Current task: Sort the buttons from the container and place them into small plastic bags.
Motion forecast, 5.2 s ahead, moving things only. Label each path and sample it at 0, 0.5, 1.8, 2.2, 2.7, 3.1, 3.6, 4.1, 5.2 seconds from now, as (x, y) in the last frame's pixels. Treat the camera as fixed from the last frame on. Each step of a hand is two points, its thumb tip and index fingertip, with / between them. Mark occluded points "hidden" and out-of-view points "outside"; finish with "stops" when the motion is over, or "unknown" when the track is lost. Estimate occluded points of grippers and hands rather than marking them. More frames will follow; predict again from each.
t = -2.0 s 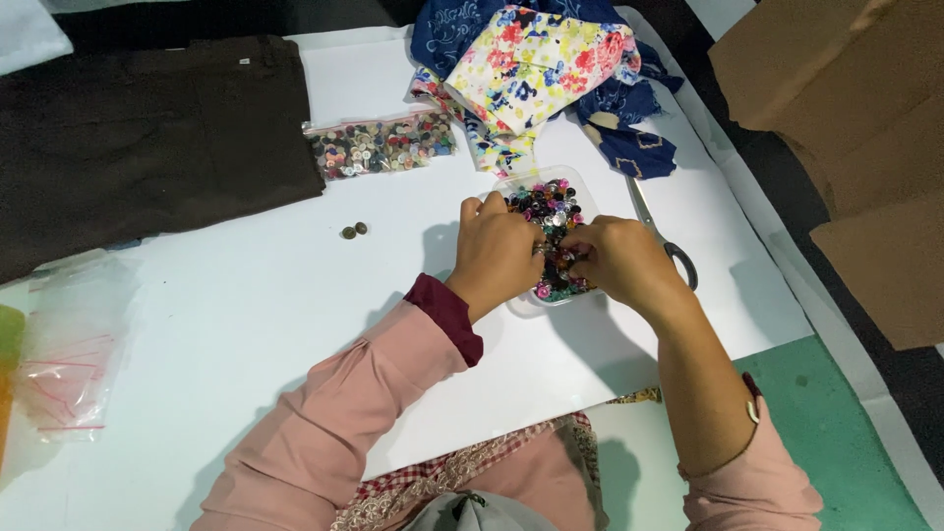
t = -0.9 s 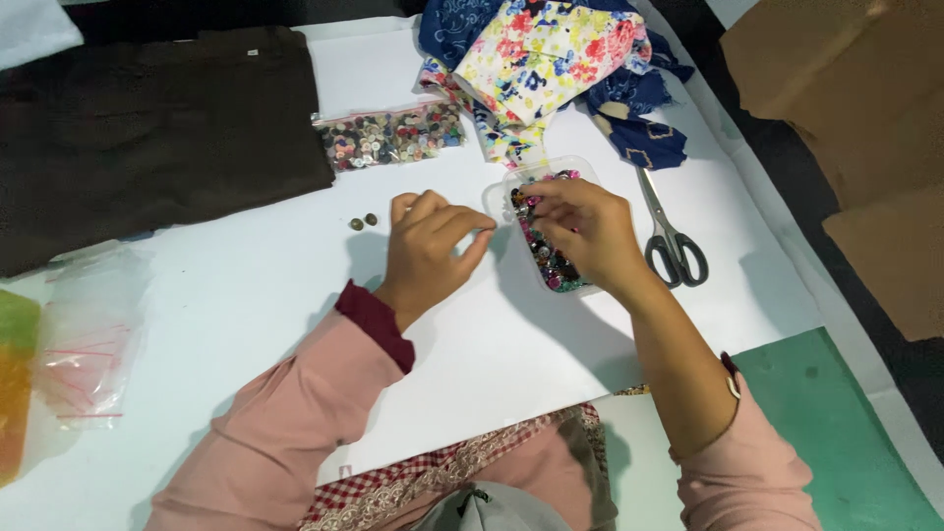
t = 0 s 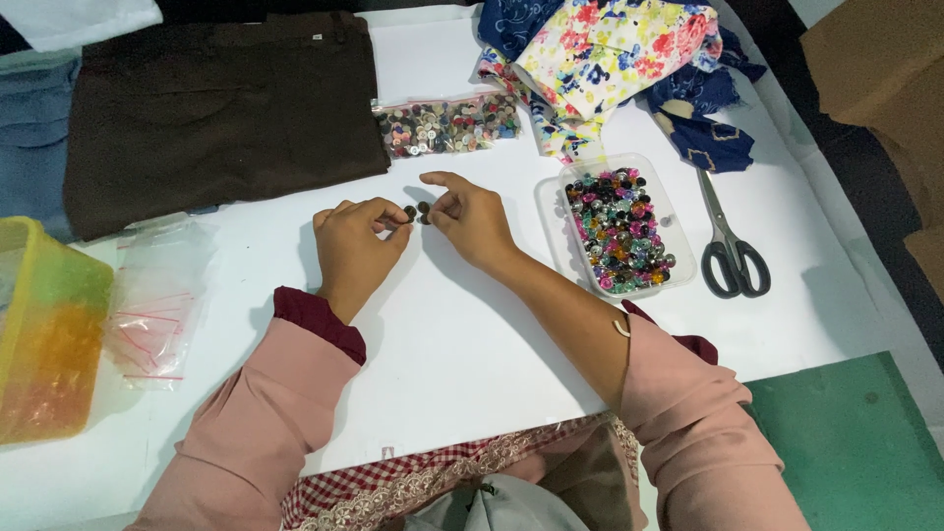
dark olive button: (425, 220) hidden (453, 220) stops
dark olive button: hidden hidden hidden hidden hidden hidden hidden (497, 207) (453, 226)
left hand: (403, 225)/(403, 225) (406, 234)/(396, 217) (599, 242)/(597, 227) (600, 233)/(598, 228) (607, 232)/(607, 227) (621, 219)/(614, 217) (602, 223)/(607, 216) (441, 240)/(442, 236) (445, 227)/(439, 215)
right hand: (435, 218)/(425, 182) (429, 214)/(425, 183) (635, 244)/(625, 224) (634, 237)/(621, 211) (638, 224)/(626, 196) (637, 215)/(629, 195) (644, 199)/(648, 186) (500, 207)/(497, 194) (475, 199)/(472, 180)

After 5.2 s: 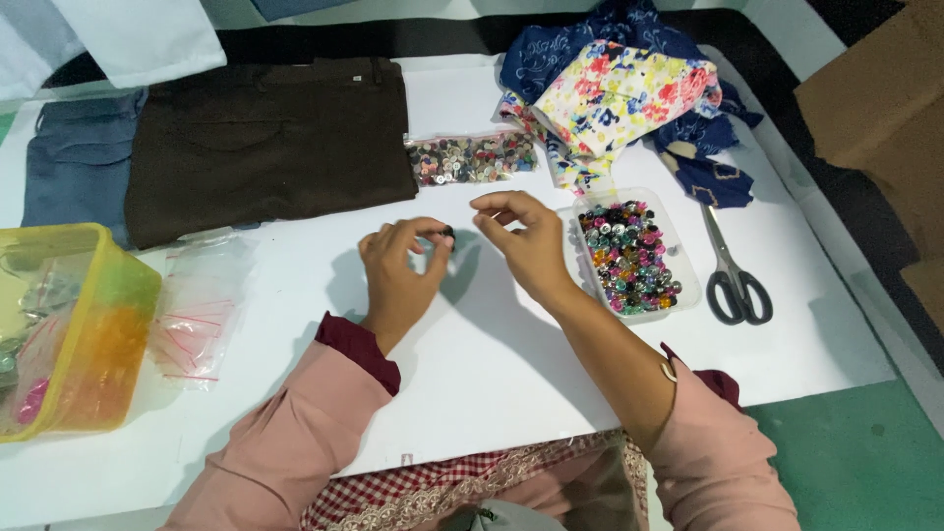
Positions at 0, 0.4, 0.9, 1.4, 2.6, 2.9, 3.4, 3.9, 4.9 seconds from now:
dark olive button: hidden hidden hidden hidden hidden hidden (588, 222) (458, 254) hidden
left hand: (449, 243)/(443, 232) (548, 267)/(556, 255) (599, 279)/(600, 265) (600, 268)/(597, 249) (598, 253)/(602, 252) (603, 253)/(604, 253) (462, 265)/(466, 259) (448, 268)/(442, 255) (399, 275)/(392, 248)
right hand: (477, 219)/(475, 202) (627, 192)/(626, 172) (631, 264)/(626, 247) (625, 271)/(625, 259) (629, 256)/(630, 247) (630, 252)/(629, 242) (591, 230)/(591, 223) (467, 257)/(467, 254) (441, 264)/(441, 256)

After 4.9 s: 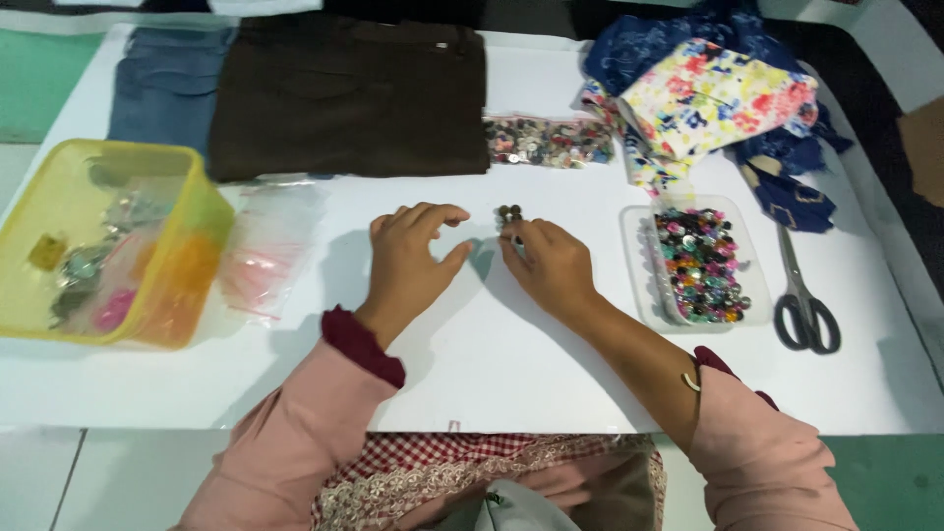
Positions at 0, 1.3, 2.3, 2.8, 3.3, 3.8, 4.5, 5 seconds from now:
small clear zip bag: hidden (273, 265) (491, 165) (478, 179) (494, 197) (488, 195) (460, 184) (463, 191)
left hand: (464, 249)/(463, 220) (270, 270)/(252, 235) (488, 168)/(485, 165) (470, 187)/(461, 189) (508, 222)/(482, 206) (498, 218)/(488, 184) (490, 194)/(470, 165) (495, 198)/(473, 159)
right hand: (505, 244)/(508, 236) (297, 253)/(286, 250) (500, 160)/(499, 152) (490, 183)/(486, 173) (505, 204)/(492, 197) (489, 208)/(499, 201) (518, 205)/(507, 203) (505, 219)/(494, 207)

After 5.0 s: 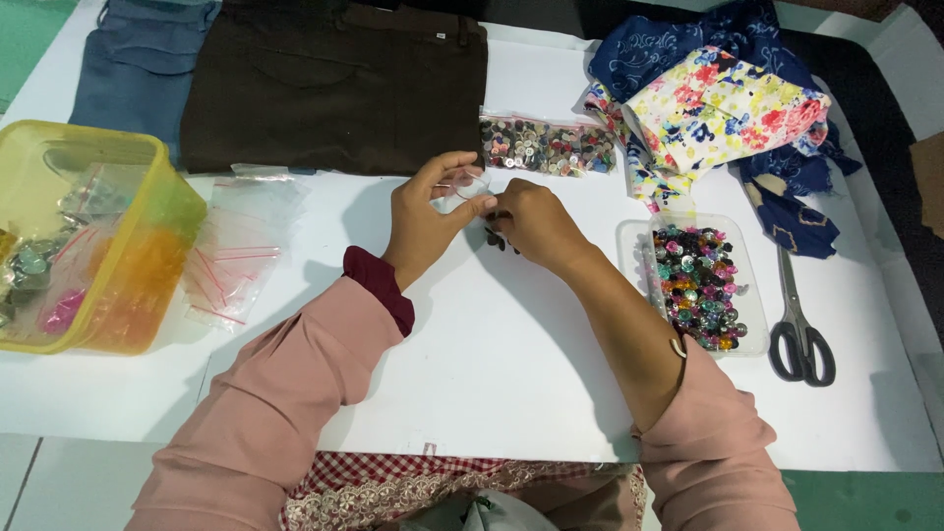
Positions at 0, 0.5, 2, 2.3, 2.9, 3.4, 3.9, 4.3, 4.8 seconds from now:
small clear zip bag: (462, 190) (466, 191) (464, 192) (464, 191) (479, 202) (467, 194) (464, 195) (467, 198) (478, 201)
left hand: (495, 198)/(474, 157) (499, 207)/(477, 156) (496, 201)/(472, 151) (497, 201)/(473, 152) (515, 214)/(492, 161) (502, 202)/(480, 157) (497, 201)/(475, 161) (499, 207)/(482, 168) (513, 214)/(495, 167)
right hand: (503, 219)/(492, 206) (502, 165)/(501, 149) (519, 239)/(511, 232) (516, 234)/(515, 225) (491, 184)/(493, 162) (519, 255)/(510, 250) (506, 256)/(495, 242) (517, 239)/(506, 228) (485, 184)/(489, 168)

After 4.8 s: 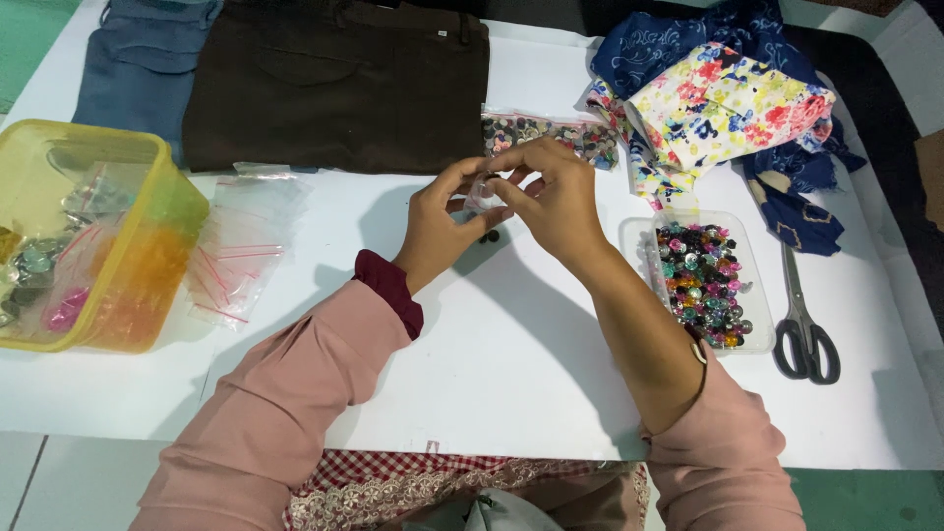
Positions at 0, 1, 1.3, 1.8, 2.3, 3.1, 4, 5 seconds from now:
small clear zip bag: (478, 198) (462, 189) (458, 188) (475, 199) (483, 197) (500, 213) (279, 312) (163, 234)
left hand: (513, 210)/(496, 164) (496, 196)/(478, 156) (491, 194)/(473, 157) (512, 209)/(494, 163) (496, 207)/(495, 158) (508, 226)/(508, 189) (285, 340)/(256, 326) (132, 240)/(131, 248)
right hand: (486, 181)/(489, 164) (487, 242)/(488, 227) (497, 244)/(496, 231) (494, 184)/(492, 164) (508, 201)/(495, 190) (510, 178)/(509, 144) (288, 297)/(281, 288) (203, 246)/(204, 246)

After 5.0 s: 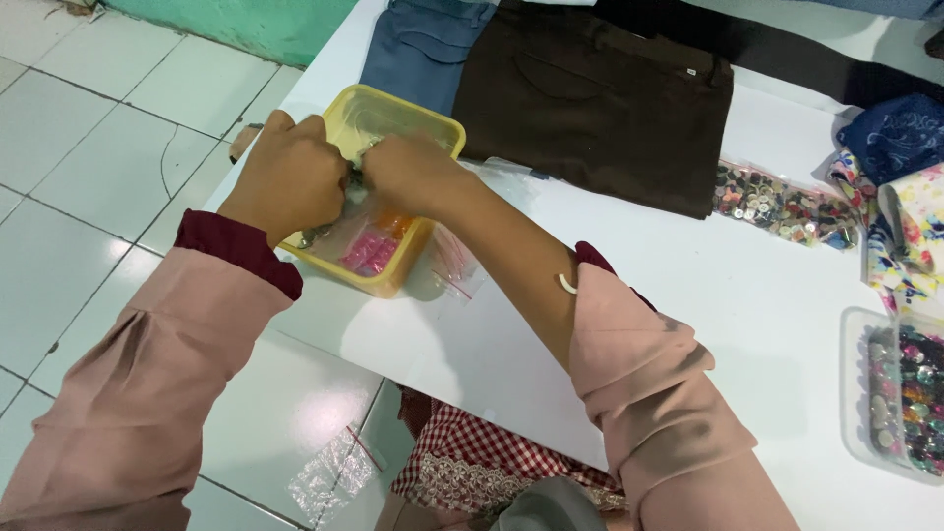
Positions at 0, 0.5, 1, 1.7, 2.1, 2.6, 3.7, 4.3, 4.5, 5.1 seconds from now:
translucent teal button: hidden hidden hidden hidden hidden hidden hidden (880, 377) (900, 370) (681, 260)
left hand: (331, 178)/(326, 185) (513, 167)/(535, 165) (754, 317)/(766, 317) (844, 358)/(862, 338) (852, 356)/(860, 347) (851, 365)/(859, 350) (858, 372)/(867, 369) (875, 381)/(881, 368) (890, 381)/(914, 367) (667, 266)/(684, 255)
right hand: (380, 199)/(380, 199) (565, 230)/(515, 227) (873, 321)/(858, 298) (883, 380)/(886, 348) (887, 386)/(887, 358) (884, 370)/(893, 353) (926, 351)/(933, 335) (928, 348)/(933, 332) (911, 339)/(928, 321) (704, 274)/(703, 262)

